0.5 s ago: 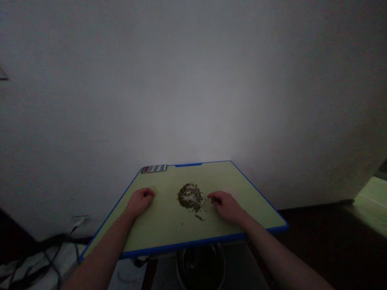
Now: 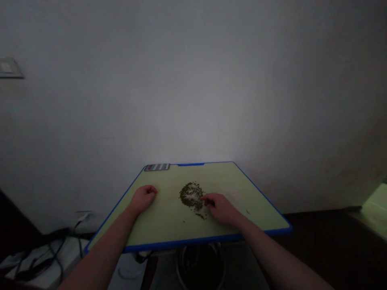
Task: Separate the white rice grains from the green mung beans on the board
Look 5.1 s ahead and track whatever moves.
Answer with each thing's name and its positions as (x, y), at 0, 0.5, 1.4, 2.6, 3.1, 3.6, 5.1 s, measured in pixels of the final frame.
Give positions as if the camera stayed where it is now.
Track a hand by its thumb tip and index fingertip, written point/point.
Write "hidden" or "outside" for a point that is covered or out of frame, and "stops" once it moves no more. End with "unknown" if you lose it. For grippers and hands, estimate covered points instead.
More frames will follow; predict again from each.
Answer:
clear plastic protractor: (200, 206) (201, 217) (205, 219) (190, 214) (186, 224) (181, 220) (193, 232)
small bunch of green mung beans: (201, 215) (201, 225) (203, 228) (197, 233) (197, 233) (197, 233) hidden
right hand: (209, 204)/(201, 200) (209, 213)/(199, 208) (214, 216)/(205, 209) (199, 209)/(190, 204) (194, 215)/(183, 215) (187, 214)/(178, 213) (200, 227)/(189, 224)

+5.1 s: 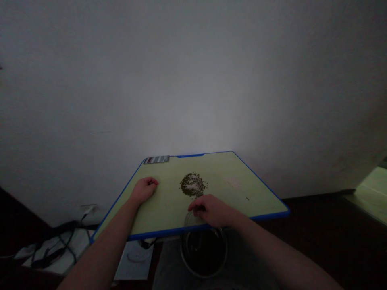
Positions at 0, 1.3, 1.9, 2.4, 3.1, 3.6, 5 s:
clear plastic protractor: (193, 219) (209, 195) (206, 193) (206, 192) (202, 194) (198, 197) (197, 213)
small bunch of green mung beans: hidden hidden hidden hidden (194, 200) (195, 205) (197, 221)
right hand: (200, 214)/(189, 212) (213, 194)/(208, 188) (211, 193)/(206, 187) (210, 193)/(205, 187) (209, 192)/(202, 188) (206, 194)/(199, 190) (204, 206)/(195, 204)

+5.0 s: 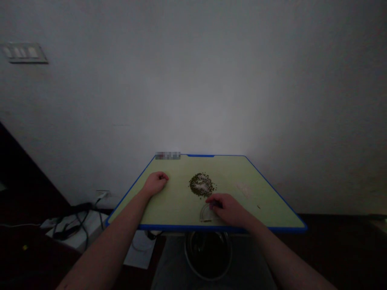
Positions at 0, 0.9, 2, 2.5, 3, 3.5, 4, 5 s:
clear plastic protractor: (207, 213) (196, 202) (223, 200) (224, 199) (235, 191) (223, 195) stops
right hand: (215, 207)/(206, 204) (207, 204)/(199, 197) (228, 201)/(224, 197) (229, 201)/(226, 197) (240, 192)/(236, 187) (230, 197)/(226, 189) stops

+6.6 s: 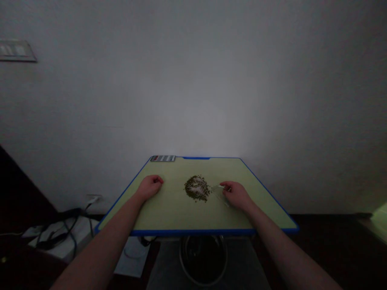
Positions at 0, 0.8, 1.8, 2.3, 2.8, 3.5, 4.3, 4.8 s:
clear plastic protractor: (218, 191) (214, 198) (205, 206) (208, 206) (215, 202) (206, 196) (177, 206) (195, 212)
small bunch of green mung beans: hidden (205, 202) (202, 211) (202, 214) (202, 214) (202, 214) (202, 214) (199, 217)
right hand: (225, 191)/(220, 185) (222, 200)/(215, 194) (214, 203)/(206, 197) (218, 206)/(210, 201) (223, 203)/(217, 196) (211, 197)/(204, 192) (183, 199)/(174, 202) (200, 206)/(191, 206)

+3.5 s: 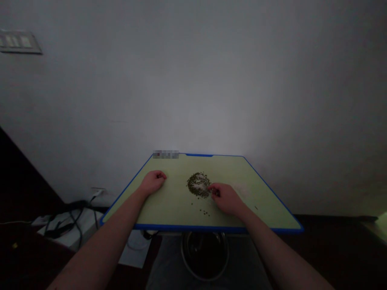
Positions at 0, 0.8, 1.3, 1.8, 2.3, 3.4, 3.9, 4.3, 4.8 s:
clear plastic protractor: (209, 193) (180, 203) (198, 209) (205, 210) (207, 209) (209, 215) (200, 216) (223, 205) (221, 196)
small bunch of green mung beans: (204, 212) (204, 212) (202, 214) (206, 218) (207, 218) (198, 220) hidden hidden hidden
left hand: (162, 180)/(165, 180) (164, 180)/(166, 180) (163, 180)/(166, 180) (165, 173)/(167, 171) (172, 160)/(169, 156) (167, 174)/(165, 177) (170, 175)/(167, 178) stops
right hand: (214, 195)/(207, 190) (186, 196)/(177, 198) (203, 204)/(195, 203) (210, 207)/(202, 202) (214, 205)/(205, 201) (216, 213)/(208, 209) (207, 213)/(197, 209) (230, 208)/(227, 198) (227, 196)/(224, 190)

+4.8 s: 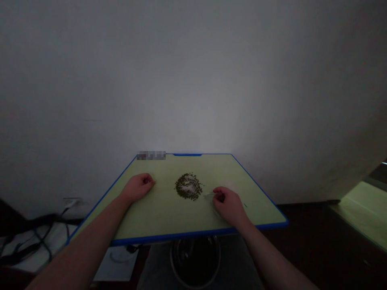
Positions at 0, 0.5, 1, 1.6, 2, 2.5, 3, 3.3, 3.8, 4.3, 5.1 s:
clear plastic protractor: (210, 199) (205, 201) (214, 196) (207, 199) (222, 195) (221, 192) (207, 196) (213, 194) (218, 196) (208, 192) (204, 194)
right hand: (217, 199)/(213, 193) (210, 202)/(206, 196) (219, 197)/(216, 191) (213, 200)/(209, 193) (227, 196)/(223, 190) (226, 193)/(222, 187) (214, 198)/(209, 192) (219, 196)/(214, 189) (224, 197)/(219, 190) (214, 194)/(209, 187) (211, 194)/(205, 189)

